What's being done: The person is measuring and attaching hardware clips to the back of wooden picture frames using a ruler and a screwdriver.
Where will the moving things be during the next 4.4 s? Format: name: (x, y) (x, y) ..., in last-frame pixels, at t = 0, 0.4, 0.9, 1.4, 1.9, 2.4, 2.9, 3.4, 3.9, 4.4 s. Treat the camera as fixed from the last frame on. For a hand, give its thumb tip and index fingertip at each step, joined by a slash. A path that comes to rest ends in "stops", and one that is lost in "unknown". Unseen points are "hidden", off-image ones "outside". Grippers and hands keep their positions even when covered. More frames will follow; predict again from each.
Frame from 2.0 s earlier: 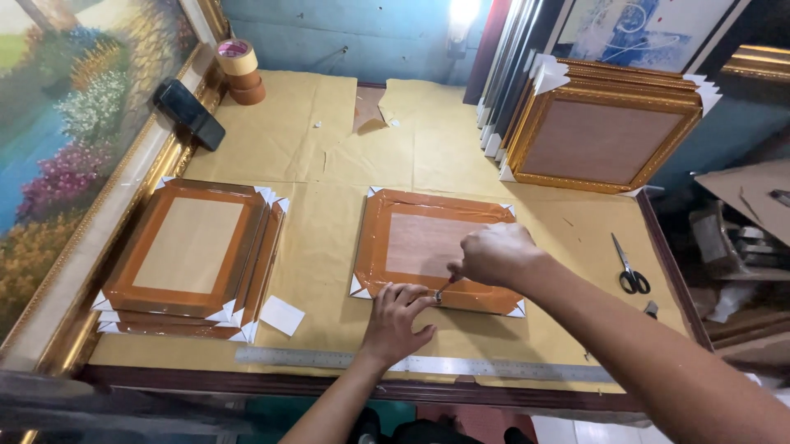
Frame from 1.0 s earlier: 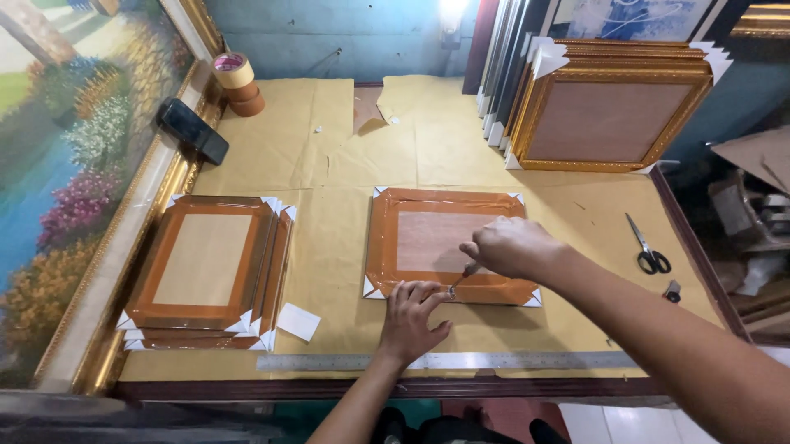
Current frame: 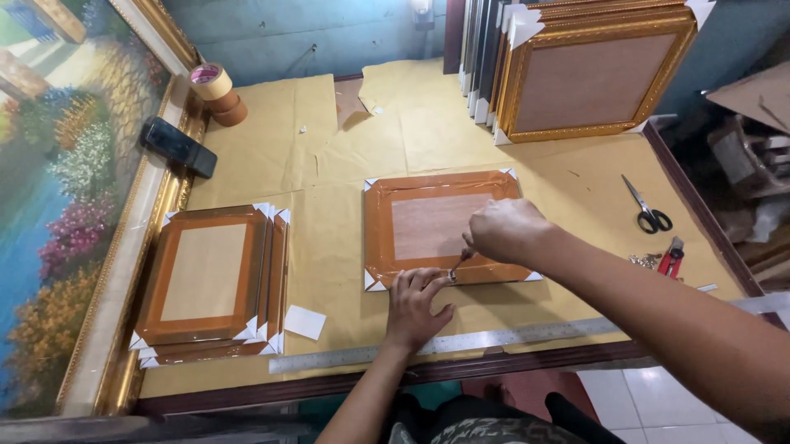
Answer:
red-handled screwdriver: (465, 255) (461, 254) (459, 255) (458, 256) (453, 257) (457, 263) (462, 263) (464, 260) (462, 253) (462, 240)
right hand: (470, 242)/(486, 241) (466, 246)/(478, 253) (463, 250)/(470, 256) (458, 252)/(462, 240) (462, 246)/(463, 249) (461, 249)/(464, 259) (459, 250)/(464, 254) (461, 244)/(469, 243) (465, 241)/(476, 232) (485, 222)/(448, 224)

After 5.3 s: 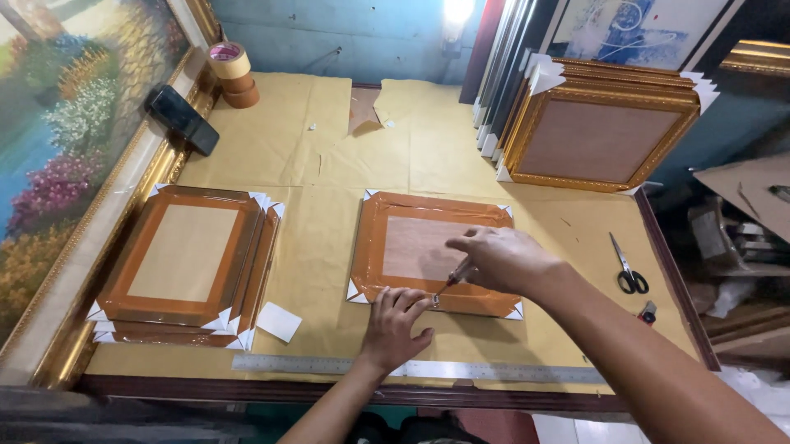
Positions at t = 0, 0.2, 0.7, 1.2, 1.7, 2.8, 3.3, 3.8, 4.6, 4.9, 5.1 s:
red-handled screwdriver: (458, 273) (450, 279) (453, 285) (450, 285) (452, 284) (453, 285) (454, 281) (454, 283) (453, 286) stops
right hand: (467, 275)/(447, 247) (459, 266)/(465, 281) (455, 266)/(460, 292) (459, 276)/(463, 276) (446, 283)/(469, 276) (467, 282)/(449, 285) (469, 271)/(455, 275) (459, 272)/(458, 276) (454, 278)/(447, 287) (452, 285)/(455, 260) (461, 287)/(461, 280)

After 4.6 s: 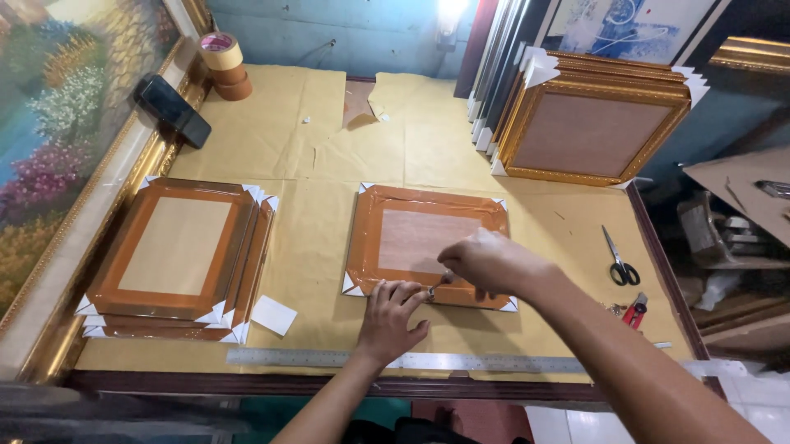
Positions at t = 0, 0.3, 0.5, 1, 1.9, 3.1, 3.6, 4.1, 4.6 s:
right hand: (450, 268)/(442, 278) (448, 275)/(451, 251) (456, 277)/(456, 271) (444, 269)/(454, 271) (451, 275)/(459, 275) (483, 264)/(439, 249) (455, 261)/(444, 272) (451, 260)/(452, 278) (454, 257)/(447, 269)

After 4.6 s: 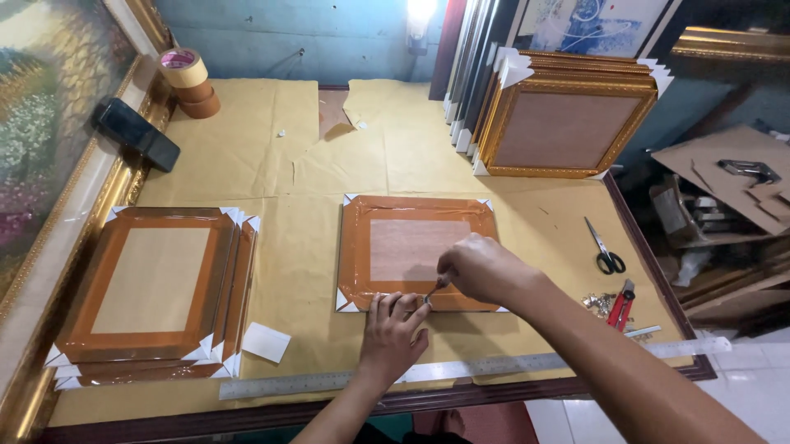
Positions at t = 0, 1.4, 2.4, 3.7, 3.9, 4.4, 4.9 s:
right hand: (450, 269)/(444, 282) (452, 272)/(463, 282) (443, 265)/(457, 265) (450, 281)/(453, 283) (457, 285)/(445, 268) (473, 274)/(445, 268) (467, 286)/(442, 282)

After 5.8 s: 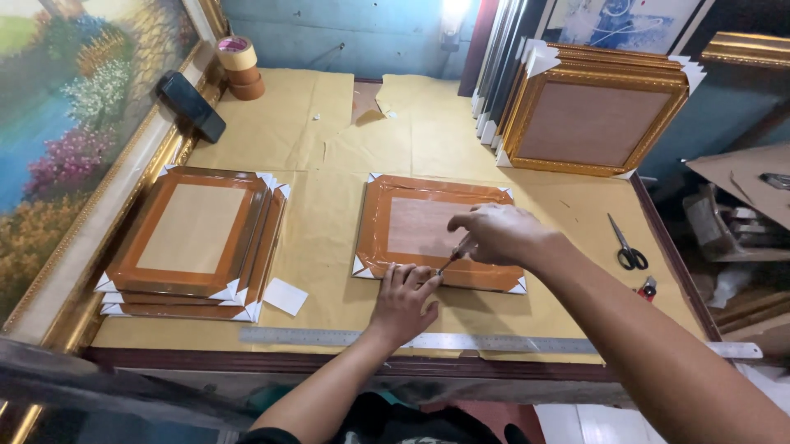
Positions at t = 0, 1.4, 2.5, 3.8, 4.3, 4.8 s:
red-handled screwdriver: (459, 252) (459, 251) (457, 257) (461, 255) (530, 228) (542, 267)
left hand: (433, 305)/(441, 278) (433, 307)/(440, 280) (435, 307)/(441, 281) (434, 305)/(441, 282) (429, 293)/(433, 262) (363, 249)/(351, 234)
right hand: (468, 248)/(454, 233) (467, 234)/(458, 241) (463, 251)/(458, 263) (473, 245)/(459, 251) (551, 226)/(541, 224) (518, 287)/(522, 285)

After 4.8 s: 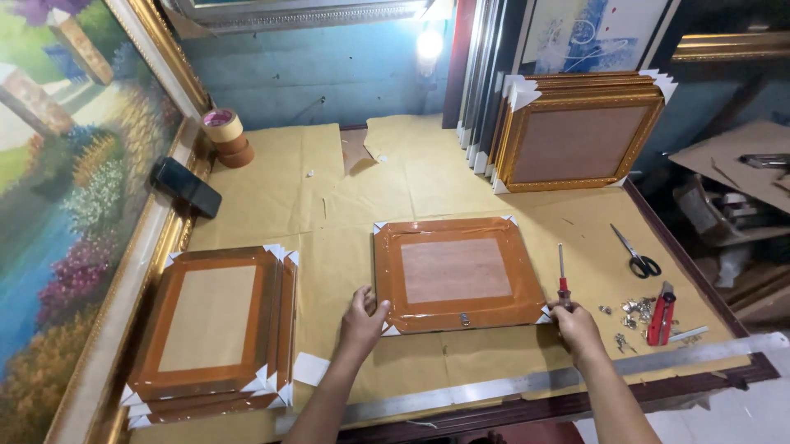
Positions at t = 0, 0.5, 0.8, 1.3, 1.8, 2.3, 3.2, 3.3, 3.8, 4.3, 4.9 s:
red-handled screwdriver: (564, 289) (562, 290) (550, 297) (535, 230) (534, 226) (550, 270) (520, 337) (519, 336) (534, 380) (534, 379) (625, 337)
long steel ruler: (531, 384) (531, 384) (531, 384) (531, 384) (531, 384) (531, 384) (531, 384) (531, 384) (531, 384) (539, 383) (603, 344)
left hand: (388, 303)/(371, 288) (387, 298)/(379, 288) (380, 266)/(367, 259) (488, 322)/(485, 324) (523, 332)/(483, 312) (482, 335)/(440, 305) (417, 343)/(410, 313) (416, 343)/(409, 313) (413, 350)/(402, 317) (421, 413)/(408, 388) (411, 372)/(387, 373)
right hand: (545, 313)/(547, 308) (548, 317)/(545, 298) (555, 317)/(540, 308) (539, 240)/(538, 247) (538, 234)/(529, 224) (550, 279)/(549, 268) (520, 357)/(534, 329) (517, 358)/(532, 329) (539, 402)/(532, 374) (551, 399)/(545, 374) (638, 356)/(644, 341)

